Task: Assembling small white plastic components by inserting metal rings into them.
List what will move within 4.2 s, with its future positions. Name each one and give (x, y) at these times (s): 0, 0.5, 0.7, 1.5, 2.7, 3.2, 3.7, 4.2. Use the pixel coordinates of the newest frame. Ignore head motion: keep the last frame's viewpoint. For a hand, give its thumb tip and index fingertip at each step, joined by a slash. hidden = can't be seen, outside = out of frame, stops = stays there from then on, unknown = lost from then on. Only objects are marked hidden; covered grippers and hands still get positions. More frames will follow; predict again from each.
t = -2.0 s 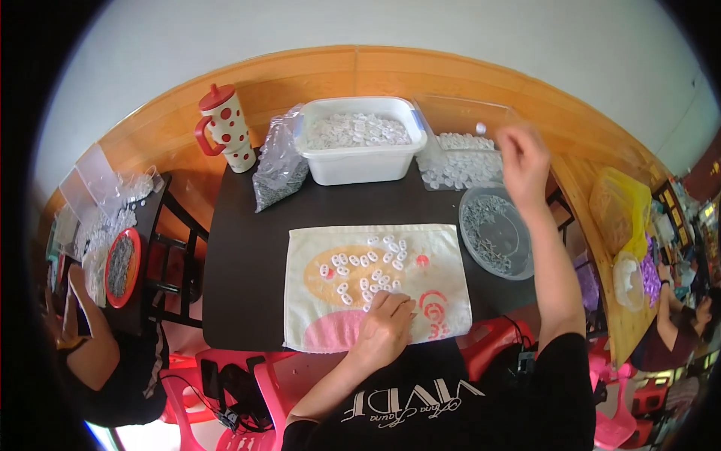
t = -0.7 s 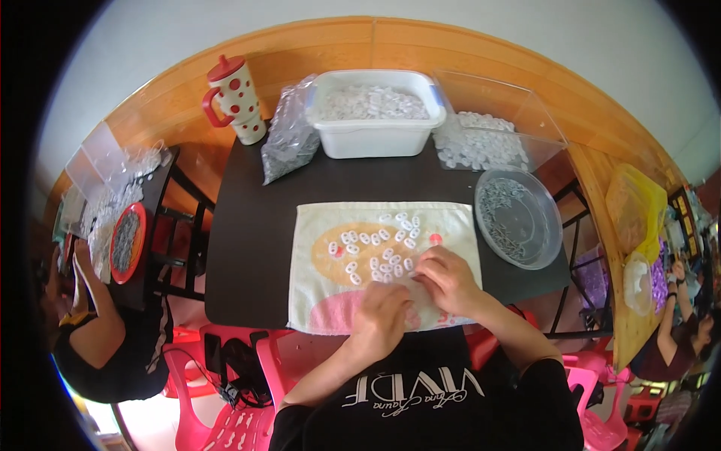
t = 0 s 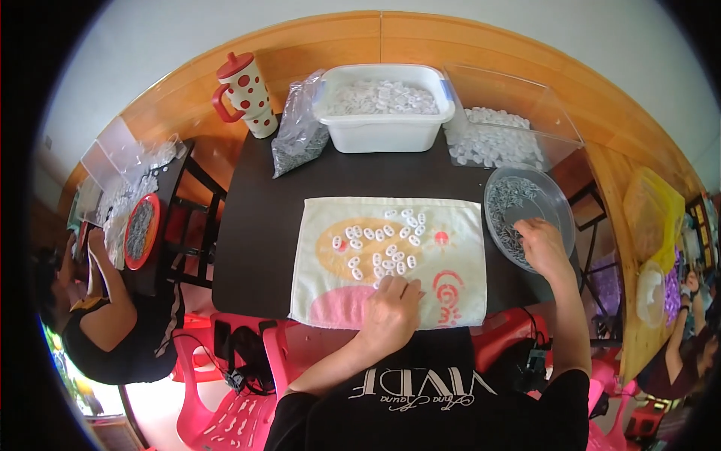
left hand: (418, 296)/(418, 290) (389, 278)/(396, 265) (380, 276)/(387, 266) (325, 267)/(326, 254) (368, 110)/(366, 98) (385, 103)/(378, 97) (394, 82)/(373, 83) (382, 76)/(377, 81)
right hand: (526, 238)/(522, 231) (519, 236)/(516, 231) (517, 237)/(517, 233) (509, 233)/(509, 228) (529, 221)/(531, 220) stops

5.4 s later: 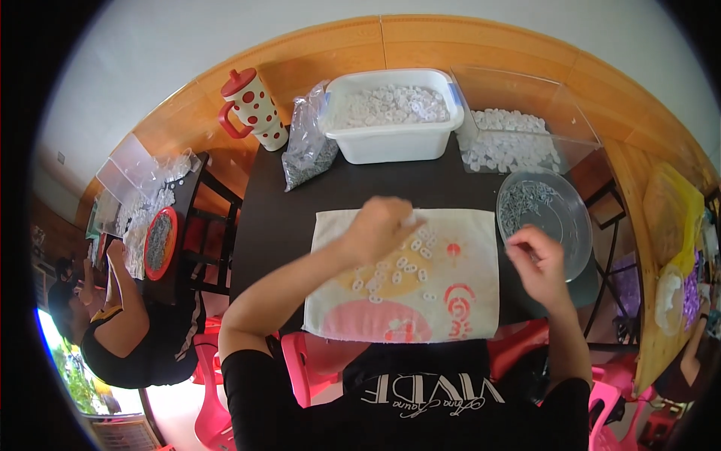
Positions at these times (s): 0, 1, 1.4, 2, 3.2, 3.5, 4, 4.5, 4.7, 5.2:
handful of white plastic pieces: (410, 220) (400, 279) (396, 268) (396, 268) hidden hidden hidden hidden hidden hidden
small metal pins: (508, 242) hidden hidden (451, 279) (436, 271) (432, 275) (430, 276) (425, 279) hidden hidden
left hand: (417, 226)/(407, 224) (397, 299)/(409, 278) (389, 284)/(398, 263) (413, 298)/(416, 292) (419, 283)/(426, 276) (420, 289)/(426, 274) (420, 290)/(426, 272) (419, 291)/(425, 278) (419, 292)/(426, 278) (407, 279)/(412, 268)
right hand: (511, 249)/(509, 246) (463, 274)/(459, 272) (464, 267)/(458, 265) (455, 283)/(454, 278) (439, 274)/(440, 266) (441, 276)/(440, 267) (434, 280)/(433, 270) (431, 279)/(428, 273) (430, 281)/(421, 278) (431, 315)/(427, 308)

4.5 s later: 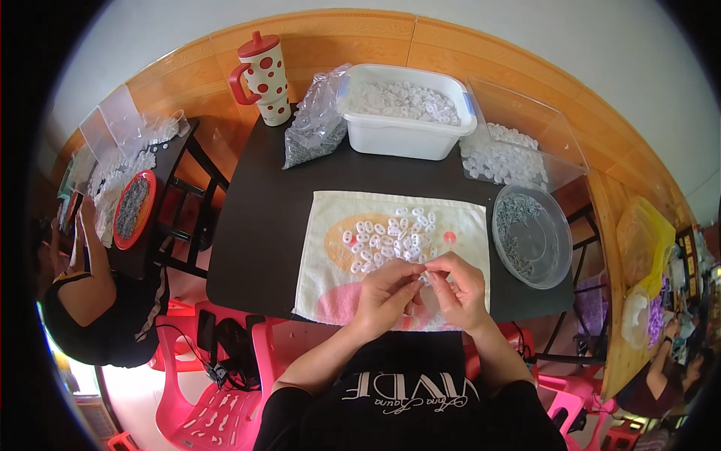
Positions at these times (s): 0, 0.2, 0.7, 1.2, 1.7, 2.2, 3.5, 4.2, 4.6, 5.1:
white oval plastic base: (425, 280) (425, 280) (425, 280) (425, 280) (425, 280) (425, 280) hidden hidden hidden (541, 127)
white oval plastic cap: (408, 313) (408, 313) (408, 313) (428, 292) (447, 270) (428, 274) hidden hidden hidden (540, 127)
left hand: (416, 284)/(424, 270) (416, 284)/(425, 271) (405, 271)/(411, 260) (409, 276)/(413, 265) (416, 288)/(422, 268) (419, 292)/(426, 264) (408, 299)/(415, 292) (400, 309)/(411, 303) (400, 309)/(410, 304) (414, 305)/(417, 299)
right hand: (431, 272)/(429, 265) (430, 273)/(424, 269) (425, 309)/(423, 301) (453, 282)/(452, 274) (448, 274)/(445, 268) (435, 275)/(432, 271) (426, 302)/(424, 298) (428, 317)/(424, 309) (428, 316)/(426, 309) (538, 151)/(539, 152)

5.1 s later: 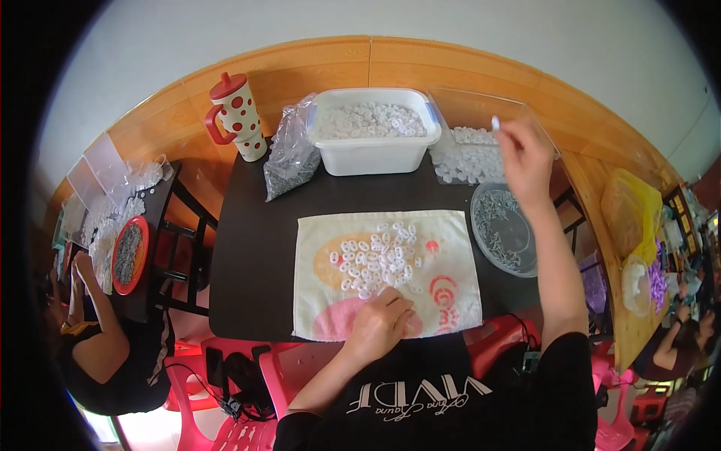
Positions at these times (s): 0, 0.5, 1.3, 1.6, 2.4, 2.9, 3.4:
left hand: (407, 312)/(409, 305) (410, 313)/(411, 306) (399, 298)/(400, 292) (398, 287)/(401, 280) (398, 299)/(404, 291) (403, 299)/(409, 287) (403, 302)/(405, 280)
right hand: (500, 146)/(500, 147) (424, 267)/(419, 260) (418, 262)/(417, 257) (417, 275)/(419, 274) (538, 237)/(535, 230) (522, 237)/(519, 232) (420, 287)/(417, 286)

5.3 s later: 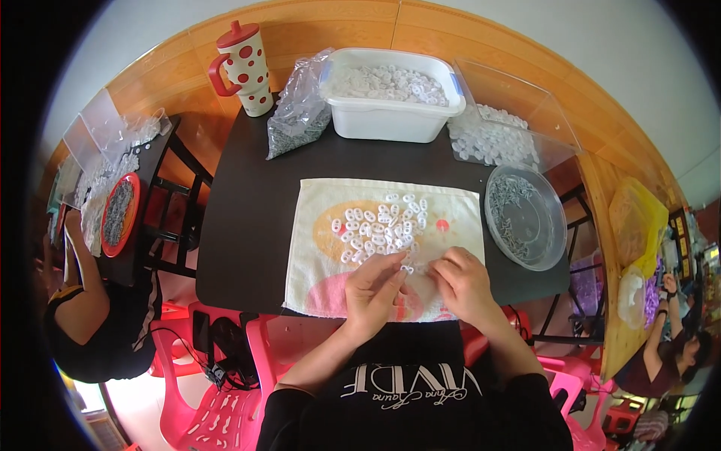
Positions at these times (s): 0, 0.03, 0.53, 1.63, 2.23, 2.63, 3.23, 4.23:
left hand: (401, 275)/(404, 256) (400, 275)/(404, 255) (400, 275)/(405, 258) (403, 280)/(408, 255) (404, 279)/(410, 256) (404, 278)/(409, 258) (405, 288)/(418, 269) (387, 298)/(398, 293)
right hand: (436, 273)/(436, 267) (434, 275)/(433, 268) (428, 281)/(431, 276) (425, 260)/(421, 254) (422, 263)/(417, 258) (418, 270)/(413, 264) (422, 293)/(414, 283) (414, 311)/(416, 304)

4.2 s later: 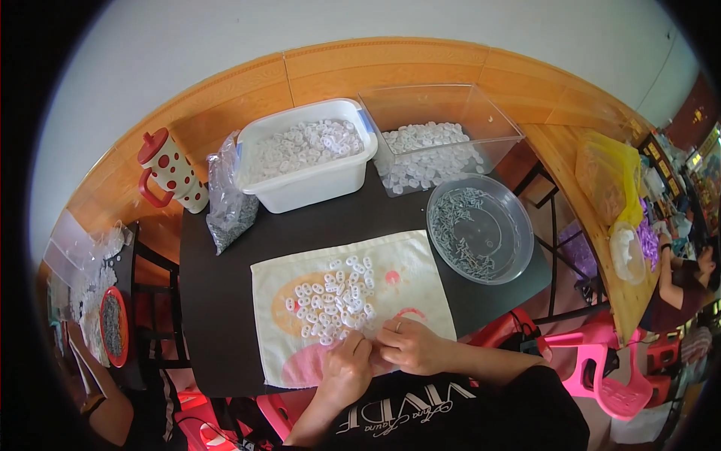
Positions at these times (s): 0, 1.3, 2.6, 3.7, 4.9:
left hand: (362, 355)/(370, 349) (380, 352)/(385, 346) (362, 336)/(366, 324) (368, 335)/(364, 318) (364, 337)/(359, 322)
right hand: (391, 361)/(390, 354) (389, 310)/(379, 303) (501, 250)/(496, 247) (373, 322)/(368, 318) (371, 327)/(369, 328)

